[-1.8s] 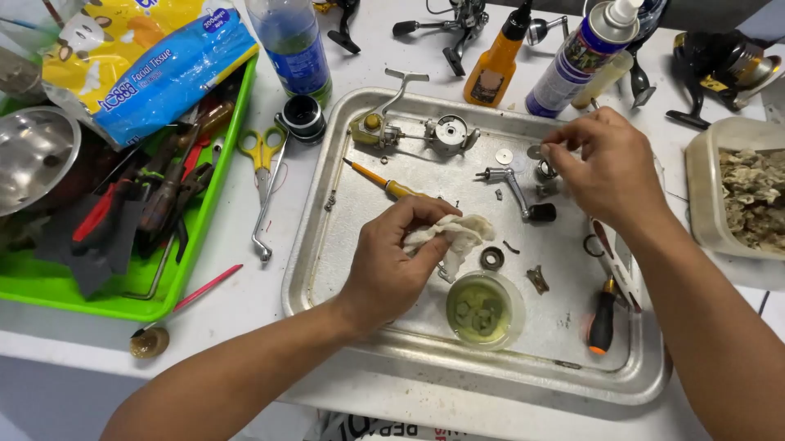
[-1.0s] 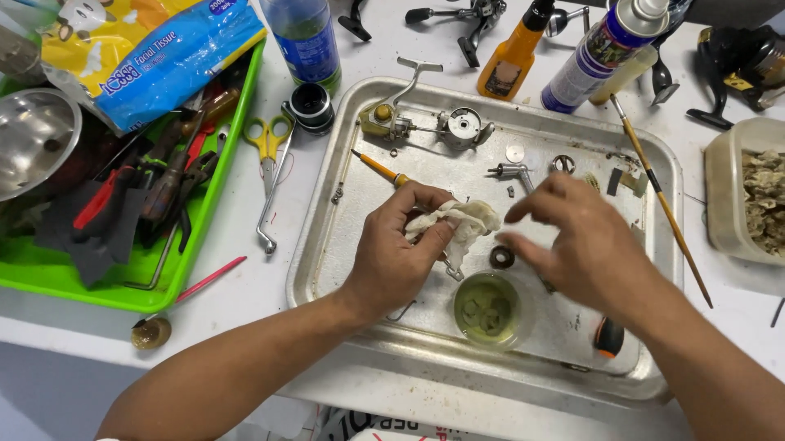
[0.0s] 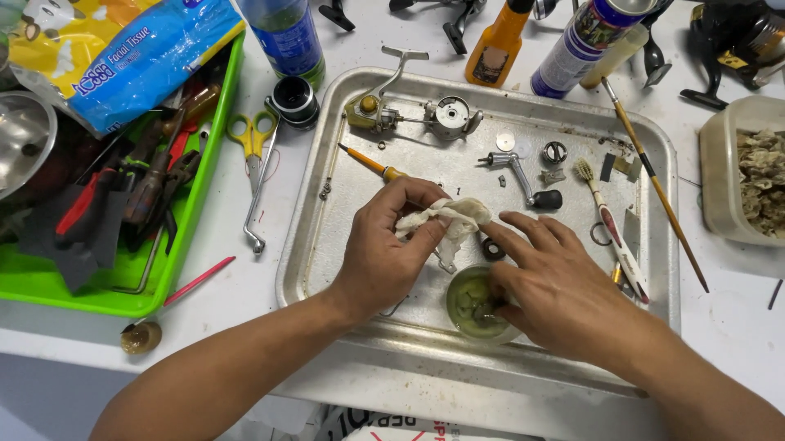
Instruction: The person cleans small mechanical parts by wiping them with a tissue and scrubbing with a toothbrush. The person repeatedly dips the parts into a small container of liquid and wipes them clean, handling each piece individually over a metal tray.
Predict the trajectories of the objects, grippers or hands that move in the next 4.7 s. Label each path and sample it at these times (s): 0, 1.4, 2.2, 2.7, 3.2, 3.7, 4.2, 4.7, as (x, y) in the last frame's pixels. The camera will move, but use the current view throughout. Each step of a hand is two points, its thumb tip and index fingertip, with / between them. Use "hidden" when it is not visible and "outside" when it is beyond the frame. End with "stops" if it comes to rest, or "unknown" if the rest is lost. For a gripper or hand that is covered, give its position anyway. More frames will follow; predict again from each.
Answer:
crumpled white tissue: (451, 224) (476, 249) (479, 268) (483, 274) (499, 273) stops
left hand: (446, 219)/(440, 207) (454, 250)/(480, 236) (477, 264)/(475, 232) (461, 259)/(465, 255) (479, 261)/(474, 268) (479, 263)/(477, 257) (470, 260)/(476, 250) (476, 257)/(483, 258)
right hand: (494, 318)/(505, 302) (509, 245)/(507, 232) (491, 260)/(487, 247) (477, 290)/(477, 248) (498, 264)/(483, 266) (490, 267)/(484, 259) (501, 267)/(484, 244) (508, 266)/(487, 253)

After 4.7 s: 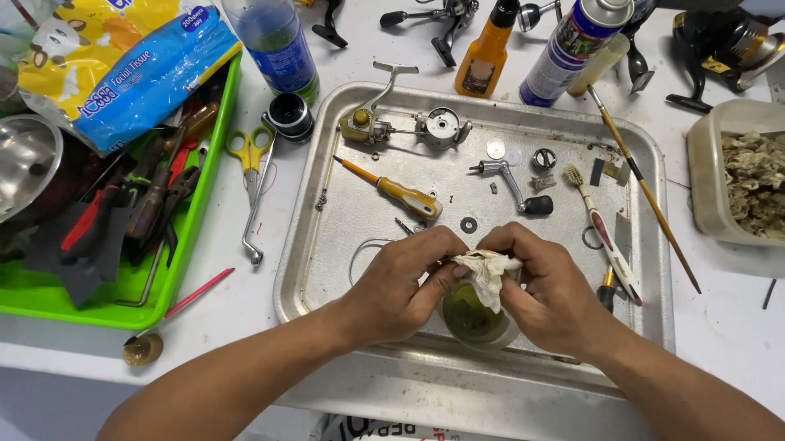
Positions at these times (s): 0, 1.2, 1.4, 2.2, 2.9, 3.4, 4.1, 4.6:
crumpled white tissue: (486, 273) (483, 284) (483, 289) (480, 262) (485, 275) (481, 273) (461, 237) (446, 224)
dark metal washer: hidden hidden hidden (472, 246) (475, 257) (470, 250) (528, 152) (496, 147)
left hand: (465, 262)/(472, 264) (460, 271)/(454, 276) (466, 269)/(455, 280) (456, 253)/(458, 247) (463, 262)/(463, 255) (457, 260)/(457, 256) (444, 239)/(436, 219) (431, 223)/(421, 194)
right hand: (498, 271)/(477, 259) (473, 287)/(463, 279) (468, 286)/(469, 297) (494, 260)/(492, 229) (495, 281)/(516, 276) (526, 263)/(512, 233) (542, 149)/(547, 150) (500, 149)/(506, 145)

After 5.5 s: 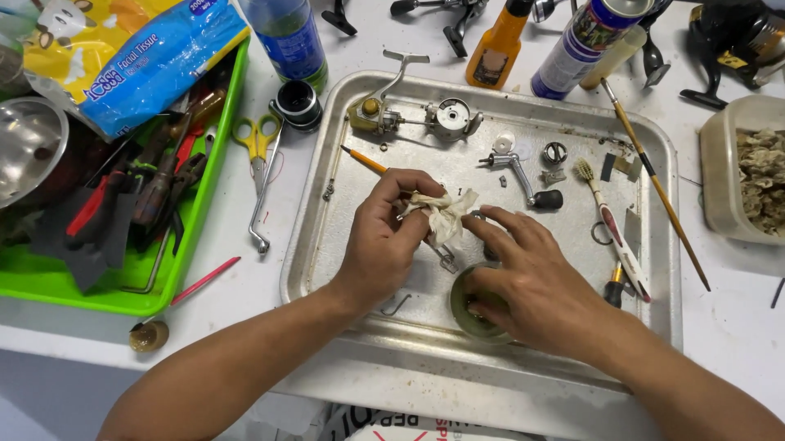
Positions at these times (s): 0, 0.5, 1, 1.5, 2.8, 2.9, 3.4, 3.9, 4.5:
crumpled white tissue: (440, 213) (439, 238) (443, 287) (444, 289) (452, 299) (448, 294) (446, 290) (445, 270) (438, 265)
left hand: (425, 212)/(438, 194) (423, 227)/(450, 221) (488, 289)/(489, 263) (487, 285)/(489, 272) (492, 284)/(493, 270) (487, 287)/(493, 268) (487, 289)/(487, 272) (478, 278)/(472, 276) (474, 274)/(458, 282)
right hand: (476, 315)/(471, 297) (489, 298)/(491, 294) (501, 283)/(495, 281) (511, 289)/(501, 293) (501, 287)/(494, 291) (499, 284)/(497, 288) (507, 285)/(498, 287) (508, 277)/(502, 274) (599, 221)/(638, 231)

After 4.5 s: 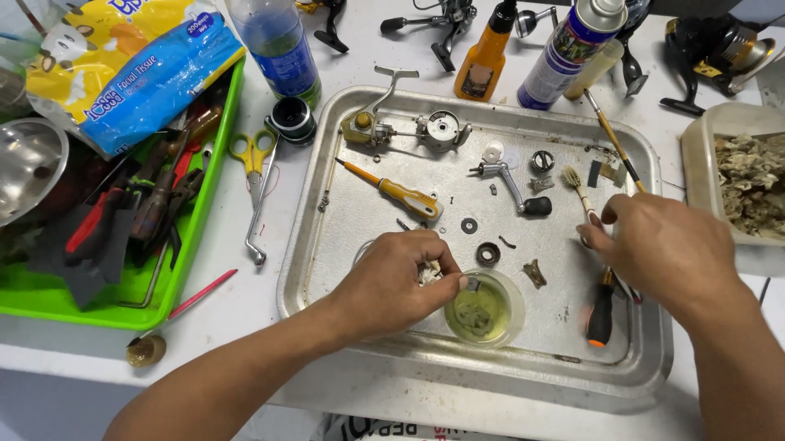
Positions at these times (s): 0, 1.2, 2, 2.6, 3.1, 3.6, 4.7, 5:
crumpled white tissue: (429, 272) (434, 275) (445, 283) (445, 289) (444, 286) (444, 287) hidden hidden
white and red toothbrush: (597, 229) (562, 300) (538, 281) (550, 284) (544, 286) (539, 281) (544, 297) (545, 295)
left hand: (465, 280)/(449, 288) (465, 284)/(451, 288) (476, 296)/(469, 291) (472, 294)/(469, 284) (474, 292)/(463, 283) (475, 294)/(468, 288) (488, 296)/(467, 309) (483, 287)/(465, 304)
right hand: (586, 225)/(624, 234) (615, 296)/(577, 292) (564, 276)/(545, 269) (574, 283)/(556, 276) (578, 284)/(553, 279) (577, 269)/(545, 271) (586, 323)/(543, 300) (572, 330)/(545, 292)

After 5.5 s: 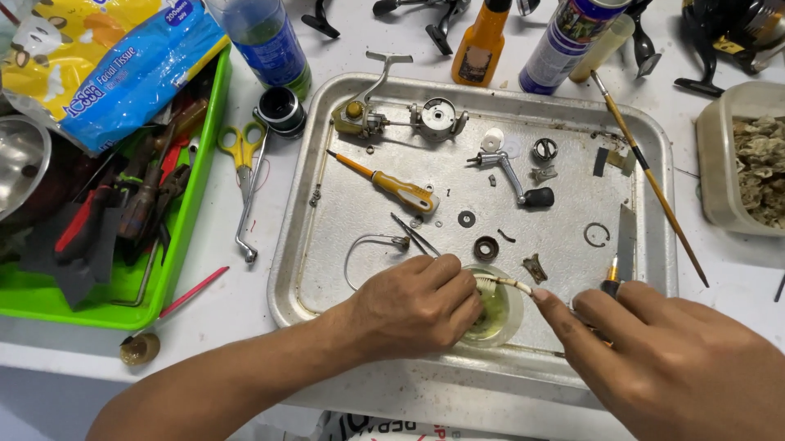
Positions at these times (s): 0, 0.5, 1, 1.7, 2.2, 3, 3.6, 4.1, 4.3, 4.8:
crumpled white tissue: hidden hidden hidden (437, 284) (435, 279) (464, 247) (477, 253) (484, 258) (477, 261) (476, 272)
white and red toothbrush: (537, 294) (532, 296) (558, 274) (579, 322) (561, 310) (638, 333) stops
small metal bearing: hidden hidden hidden (475, 283) (483, 286) (493, 259) (491, 248) hidden hidden hidden
left hand: (476, 285)/(454, 306) (475, 283)/(461, 297) (479, 294)/(459, 293) (468, 281)/(462, 273) (475, 285)/(469, 279) (461, 264)/(466, 222) (468, 283)/(471, 239) (464, 270)/(476, 254) (455, 273)/(460, 251) (467, 277)/(463, 260)
right hand: (572, 338)/(543, 296) (574, 336)/(537, 295) (590, 312)/(569, 275) (580, 339)/(579, 320) (549, 313)/(552, 287) (504, 265)/(503, 263) (498, 258)/(501, 252) (499, 265)/(511, 260) (500, 267)/(508, 262) (489, 276)/(489, 266)

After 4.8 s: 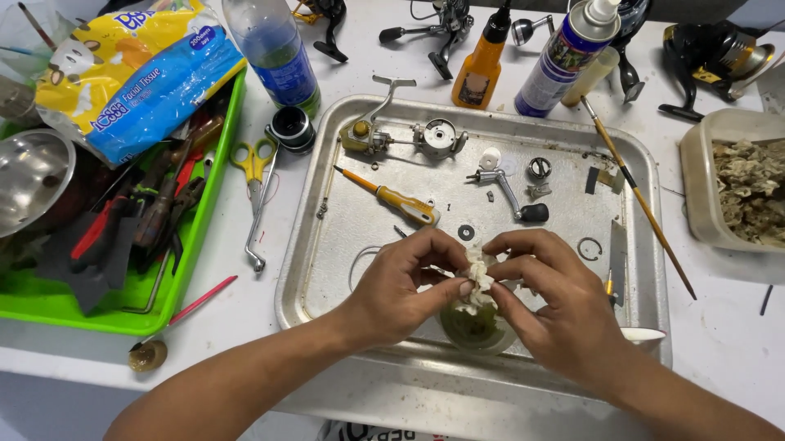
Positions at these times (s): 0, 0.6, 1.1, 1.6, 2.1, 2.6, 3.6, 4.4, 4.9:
crumpled white tissue: (477, 282) (464, 272) (475, 278) (484, 289) (489, 296) (487, 293) (480, 286) (478, 277) (474, 278)
left hand: (469, 286)/(465, 270) (447, 279)/(442, 265) (458, 285)/(453, 248) (464, 291)/(472, 269) (460, 296)/(476, 277) (461, 292)/(471, 278) (464, 294)/(465, 269) (462, 288)/(459, 253) (458, 286)/(453, 255)
right hand: (489, 286)/(489, 277) (478, 297)/(476, 273) (483, 302)/(488, 256) (485, 298)/(484, 276) (488, 303)/(482, 281) (488, 297)/(484, 280) (486, 299)/(484, 274) (489, 291)/(479, 270) (481, 288)/(474, 275)

